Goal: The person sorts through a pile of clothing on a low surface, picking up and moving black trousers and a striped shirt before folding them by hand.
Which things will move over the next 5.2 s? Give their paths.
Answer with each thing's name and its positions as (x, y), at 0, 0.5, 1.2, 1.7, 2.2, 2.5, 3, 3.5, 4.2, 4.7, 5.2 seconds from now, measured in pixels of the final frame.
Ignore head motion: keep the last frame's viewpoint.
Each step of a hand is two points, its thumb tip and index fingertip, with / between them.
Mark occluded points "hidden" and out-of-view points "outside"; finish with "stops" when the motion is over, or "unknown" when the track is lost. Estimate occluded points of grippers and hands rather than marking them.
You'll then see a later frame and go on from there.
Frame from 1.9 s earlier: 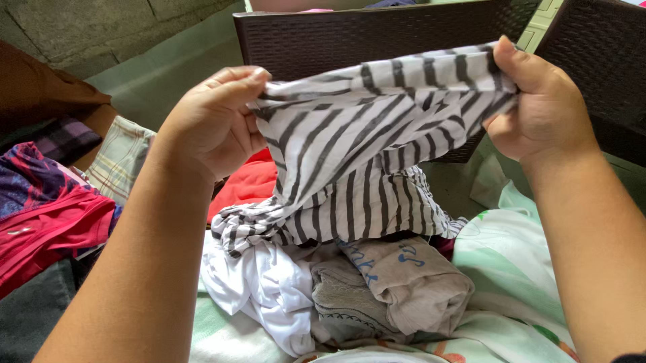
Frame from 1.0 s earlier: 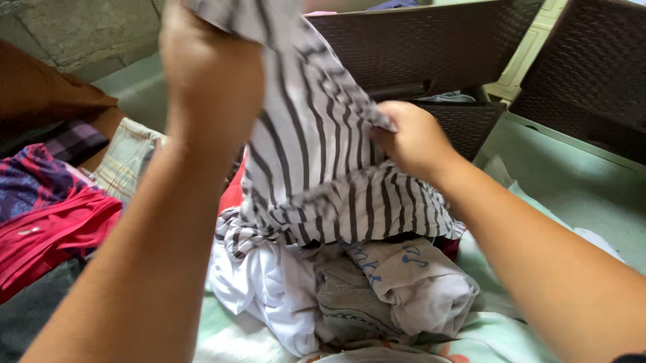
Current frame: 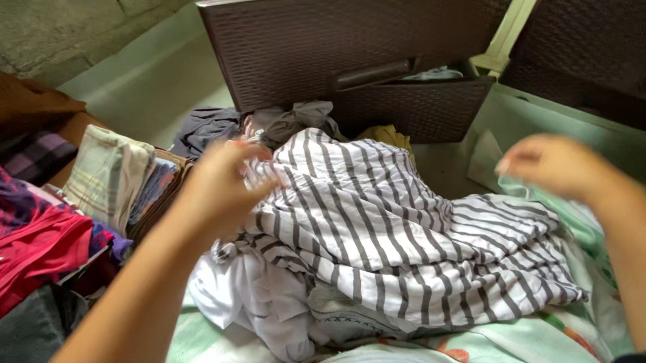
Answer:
black and white striped shirt: (394, 232) (401, 226) (334, 167) (325, 164) (329, 120) (332, 83) (332, 123) (331, 203) (354, 187) (357, 186) (362, 185)
left hand: (279, 191)/(263, 161) (295, 215)/(302, 203) (288, 204)/(272, 176) (210, 130)/(216, 129) (252, 134)/(245, 115) (237, 55)/(220, 38) (123, 59)/(122, 49) (143, 181)/(159, 186) (280, 195)/(272, 188) (275, 184)/(262, 180) (271, 201)/(259, 185)
right hand: (504, 172)/(509, 167) (540, 184)/(541, 184) (388, 202)/(404, 179) (452, 138)/(452, 125) (422, 108)/(413, 100) (439, 59)/(445, 31) (525, 131)/(522, 113) (533, 176)/(523, 177) (536, 128)/(538, 120) (542, 203)/(517, 177) (537, 225)/(517, 195)

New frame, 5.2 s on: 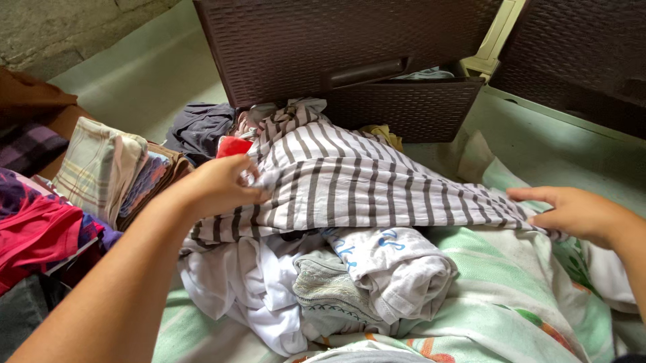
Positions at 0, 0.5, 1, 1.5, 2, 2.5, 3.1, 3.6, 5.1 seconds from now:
black and white striped shirt: (358, 184) (292, 193) (267, 170) (272, 178) (289, 193) (306, 200) (342, 202) (338, 188) (325, 200)
left hand: (266, 198)/(255, 181) (263, 167)/(260, 156) (164, 177)/(195, 166) (150, 177)/(166, 156) (130, 295)/(149, 240) (199, 180)/(190, 169) (276, 146)/(268, 144) (208, 108)/(217, 109) (202, 186)/(196, 161)
right hand: (530, 226)/(511, 196) (288, 176)/(282, 142) (306, 127)/(293, 115) (308, 219)/(300, 189) (313, 239)/(302, 233) (376, 140)/(373, 136) (401, 154)/(405, 147) (460, 104)/(465, 98) (467, 170)/(453, 159)

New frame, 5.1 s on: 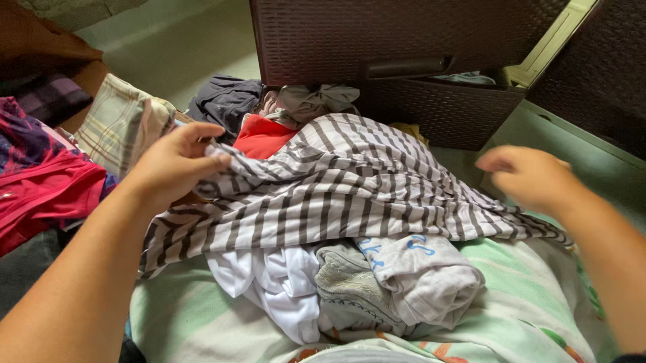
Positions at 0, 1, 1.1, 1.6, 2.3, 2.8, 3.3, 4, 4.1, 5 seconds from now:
black and white striped shirt: (348, 192) (291, 192) (291, 191) (295, 195) (343, 184) (339, 178) (356, 175) (415, 181) (422, 183) (312, 190)
left hand: (226, 163)/(220, 136) (206, 188)/(198, 180) (211, 181)/(203, 163) (215, 191)/(201, 173) (322, 137)/(317, 115) (420, 172)/(407, 142) (419, 173)/(407, 145) (409, 185)/(387, 140) (402, 176)/(378, 141) (233, 168)/(207, 176)
right hand: (497, 178)/(483, 165) (300, 167)/(308, 160) (297, 161)/(302, 153) (297, 165)/(309, 155) (443, 135)/(445, 125) (466, 195)/(474, 209) (517, 146)/(504, 146) (612, 132)/(574, 103) (572, 118)/(526, 90) (392, 160)/(406, 169)

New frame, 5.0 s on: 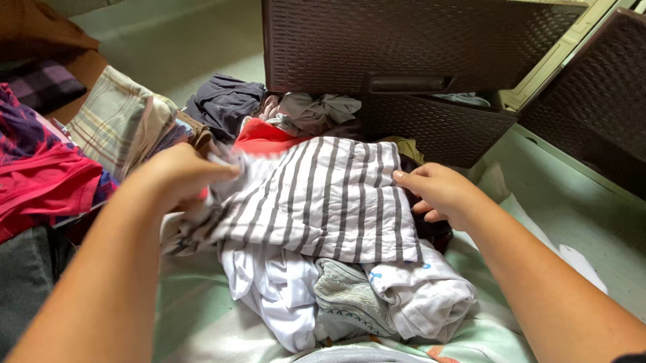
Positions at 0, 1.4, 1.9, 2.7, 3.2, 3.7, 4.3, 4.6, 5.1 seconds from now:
black and white striped shirt: (318, 200) (408, 196) (392, 210) (395, 156) (395, 151) (370, 200) (363, 198) (312, 154) (16, 170)
left hand: (239, 171)/(209, 177) (550, 199)/(517, 128) (352, 217)/(328, 202) (421, 203)/(392, 144) (313, 63)/(363, 82) (296, 130)/(322, 166) (318, 177)/(326, 175) (254, 142)/(245, 117) outside
right hand: (396, 176)/(407, 184) (519, 111)/(509, 79) (391, 147)/(382, 116) (444, 119)/(419, 123) (482, 113)/(415, 119) (418, 192)/(393, 175) (408, 186)/(397, 165) (362, 143)/(345, 120) (81, 135)/(70, 105)

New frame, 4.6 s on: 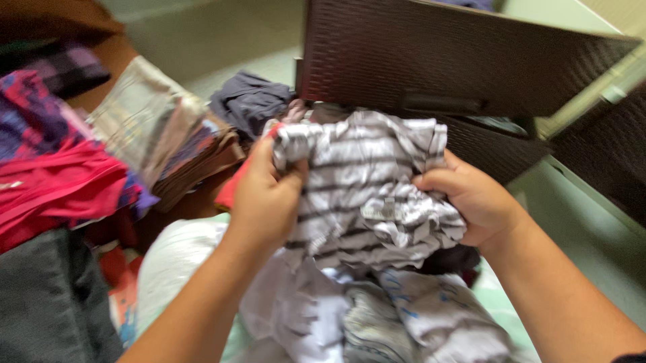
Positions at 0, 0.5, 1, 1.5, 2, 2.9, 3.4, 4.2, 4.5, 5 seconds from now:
black and white striped shirt: (363, 187) (38, 159) (18, 156) (7, 165) stops
light gray trousers: (328, 113) (328, 113) (328, 113) (328, 113) (328, 113) (377, 141) (560, 166) (567, 280) outside (459, 247)
black trousers: (444, 262) (444, 262) (444, 262) (444, 262) (423, 231) (519, 292) stops
coral red garment: (237, 182) (237, 182) (237, 182) (237, 182) (237, 182) (289, 180) (292, 197) stops
left hand: (304, 165)/(297, 137) outside (53, 145)/outside (27, 151)/outside (390, 172)/(379, 140) (314, 156)/(317, 149) (410, 193)/(392, 175) (371, 239)/(343, 176) (426, 241)/(450, 147) (322, 168)/(303, 126)
right hand: (417, 181)/(399, 151) (124, 132)/(115, 97) (74, 158)/(35, 106) (216, 165)/(197, 119) (428, 220)/(433, 218) (412, 181)/(409, 167) (589, 197)/(579, 161) (621, 226)/outside outside (563, 198)/(576, 152)

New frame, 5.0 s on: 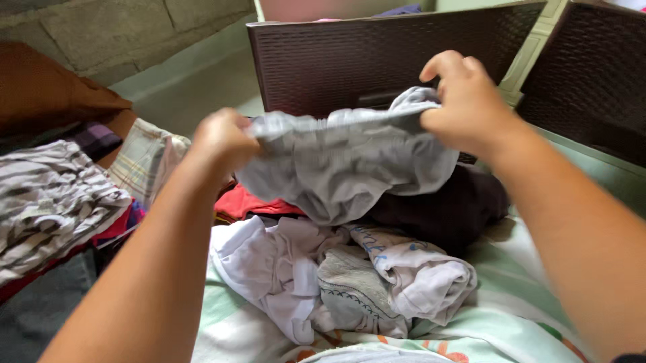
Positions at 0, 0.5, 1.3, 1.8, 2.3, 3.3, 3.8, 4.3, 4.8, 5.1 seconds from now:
light gray trousers: (348, 161) (309, 153) (306, 201) (290, 174) (309, 193) (299, 159) (352, 186) (311, 192) (345, 145) (358, 148)
left hand: (263, 146)/(245, 122) (293, 127)/(299, 114) (322, 181)/(310, 150) (206, 153)/(204, 158) (285, 185)/(280, 131) (215, 136)/(214, 138) (312, 206)/(306, 174) (360, 252)/(356, 228) (265, 201)/(242, 146) (264, 173)/(264, 157)
right hand: (434, 116)/(432, 81) (357, 146)/(341, 89) (339, 170)/(330, 140) (439, 103)/(424, 100) (360, 161)/(369, 152) (475, 118)/(460, 108) (542, 111)/(533, 108) (357, 235)/(336, 169) (474, 56)/(460, 46) (484, 93)/(473, 85)

